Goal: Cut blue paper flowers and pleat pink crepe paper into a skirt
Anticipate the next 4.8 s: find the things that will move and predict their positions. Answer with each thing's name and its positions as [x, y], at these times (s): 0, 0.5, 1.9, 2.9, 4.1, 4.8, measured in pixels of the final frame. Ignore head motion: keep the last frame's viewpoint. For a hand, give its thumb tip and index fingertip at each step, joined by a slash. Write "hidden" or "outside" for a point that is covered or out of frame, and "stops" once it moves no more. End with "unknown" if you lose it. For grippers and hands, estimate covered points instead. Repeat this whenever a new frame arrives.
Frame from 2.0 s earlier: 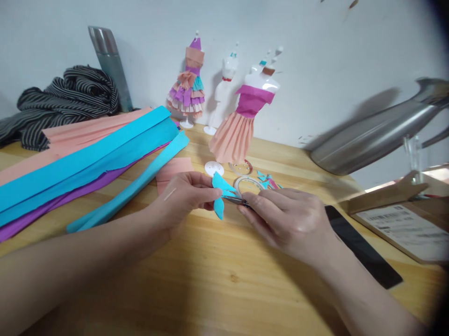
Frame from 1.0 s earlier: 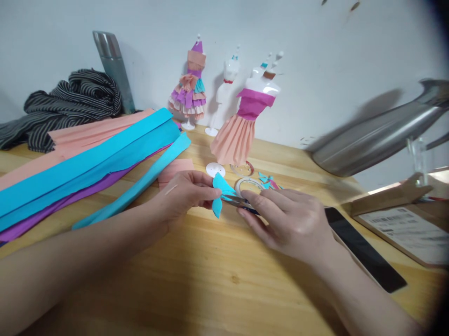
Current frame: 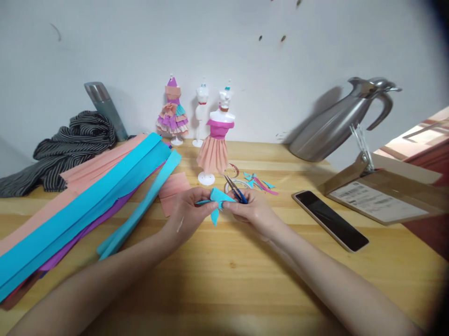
blue-handled thread snips: [236, 190] [237, 195] [236, 208] [231, 202] [227, 204] [225, 205]
left hand: [223, 205]/[219, 202] [219, 206]/[224, 209] [218, 201]/[215, 202] [219, 203]/[215, 189] [218, 204]/[214, 186] [222, 205]/[219, 193]
right hand: [220, 203]/[232, 206] [224, 206]/[228, 211] [237, 212]/[245, 219] [226, 204]/[243, 218] [222, 206]/[236, 219] [221, 207]/[228, 221]

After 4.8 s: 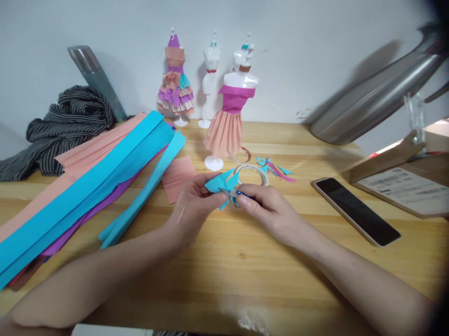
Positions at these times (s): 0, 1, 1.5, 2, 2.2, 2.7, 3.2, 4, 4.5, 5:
folded blue paper cutout: [223, 184] [223, 188] [224, 187] [227, 184] [225, 181] [226, 183] [225, 182] [227, 187] [231, 190] [233, 194]
blue-handled thread snips: [237, 193] [236, 195] [236, 195] [241, 194] [242, 195] [270, 184] [259, 185] [259, 193] [261, 189] [260, 186]
left hand: [235, 194]/[230, 179] [238, 196]/[231, 188] [238, 197]/[232, 187] [238, 196]/[233, 181] [235, 193]/[229, 177] [235, 195]/[231, 181] [236, 193]/[230, 182] [240, 197]/[236, 186] [242, 201]/[237, 193] [240, 196]/[241, 195]
right hand: [233, 196]/[240, 211] [236, 198]/[250, 215] [237, 198]/[250, 215] [240, 197]/[256, 213] [241, 199]/[257, 214] [245, 190]/[255, 196] [241, 195]/[250, 203] [238, 196]/[244, 202] [237, 196]/[253, 204] [237, 199]/[246, 203]

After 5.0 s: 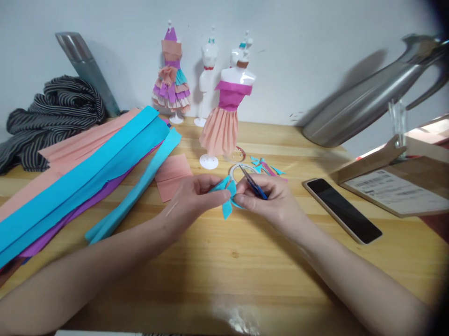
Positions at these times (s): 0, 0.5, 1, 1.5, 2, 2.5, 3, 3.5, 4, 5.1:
folded blue paper cutout: [227, 192] [221, 197] [224, 190] [224, 186] [224, 184] [224, 179] [221, 175] [224, 179] [225, 180] [227, 182]
blue-handled thread snips: [254, 184] [249, 198] [256, 196] [252, 195] [252, 199] [249, 194] [252, 192] [245, 192] [243, 192] [246, 196]
left hand: [235, 194]/[235, 193] [235, 192]/[229, 188] [236, 199]/[237, 188] [230, 195]/[225, 178] [231, 194]/[231, 179] [231, 190]/[232, 171] [226, 186]/[230, 171] [229, 191]/[232, 171] [231, 191]/[230, 166] [238, 196]/[233, 169]
right hand: [231, 197]/[241, 201] [230, 202]/[231, 208] [235, 197]/[235, 202] [233, 199]/[234, 205] [250, 206]/[244, 201] [243, 199]/[241, 197] [246, 198]/[245, 199] [238, 198]/[242, 200] [237, 200]/[244, 206] [243, 207]/[244, 209]

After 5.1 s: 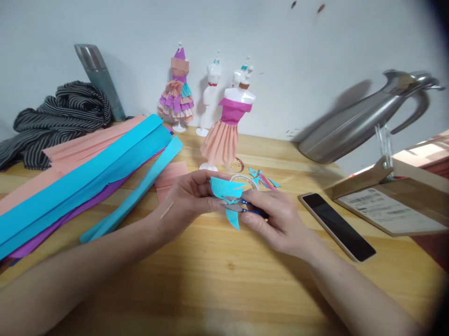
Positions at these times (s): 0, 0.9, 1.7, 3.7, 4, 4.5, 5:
blue-handled thread snips: [244, 205] [244, 208] [243, 208] [261, 179] [250, 192] [249, 191] [254, 187]
left hand: [237, 205]/[233, 179] [236, 208]/[231, 185] [239, 207]/[233, 185] [234, 209]/[235, 187] [226, 211]/[233, 202] [224, 210]/[231, 204] [226, 201]/[231, 199]
right hand: [242, 216]/[242, 218] [242, 218]/[244, 223] [243, 217]/[242, 220] [250, 195]/[236, 195] [232, 201]/[248, 211] [232, 199]/[246, 211] [234, 194]/[242, 204]

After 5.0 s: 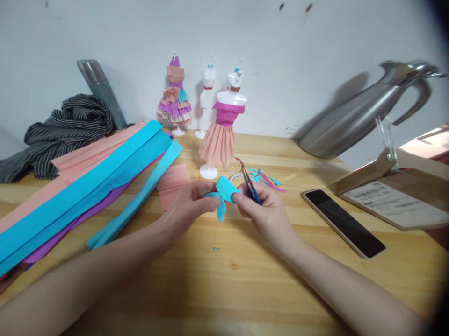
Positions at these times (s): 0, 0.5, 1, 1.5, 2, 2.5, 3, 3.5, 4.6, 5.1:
folded blue paper cutout: [224, 191] [222, 193] [221, 193] [221, 194] [214, 183] [213, 183] [216, 185] [216, 187] [218, 189] [218, 191]
blue-handled thread snips: [250, 187] [244, 188] [245, 186] [245, 178] [227, 194] [226, 194] [225, 194] [225, 196] [226, 200] [225, 201]
left hand: [224, 201]/[229, 199] [224, 196]/[220, 198] [222, 188]/[219, 185] [222, 195]/[214, 196] [215, 184]/[210, 188] [214, 182]/[207, 185] [218, 188]/[216, 189] [221, 194]/[212, 188] [226, 198]/[217, 191] [225, 200]/[220, 195]
right hand: [231, 194]/[241, 204] [230, 196]/[234, 207] [231, 192]/[237, 203] [244, 187]/[239, 191] [231, 196]/[229, 215] [227, 195]/[233, 212] [227, 196]/[228, 212] [227, 194]/[226, 213] [224, 204]/[231, 219] [225, 206]/[231, 222]

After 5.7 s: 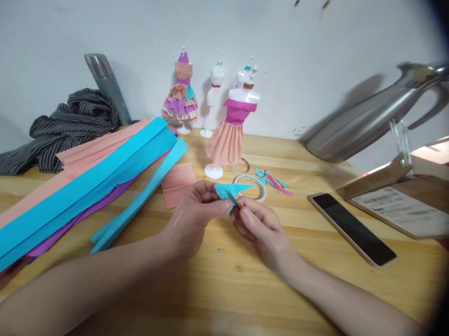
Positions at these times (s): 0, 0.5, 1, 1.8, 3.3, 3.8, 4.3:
left hand: [238, 201]/[231, 196] [241, 202]/[231, 194] [236, 196]/[228, 187] stops

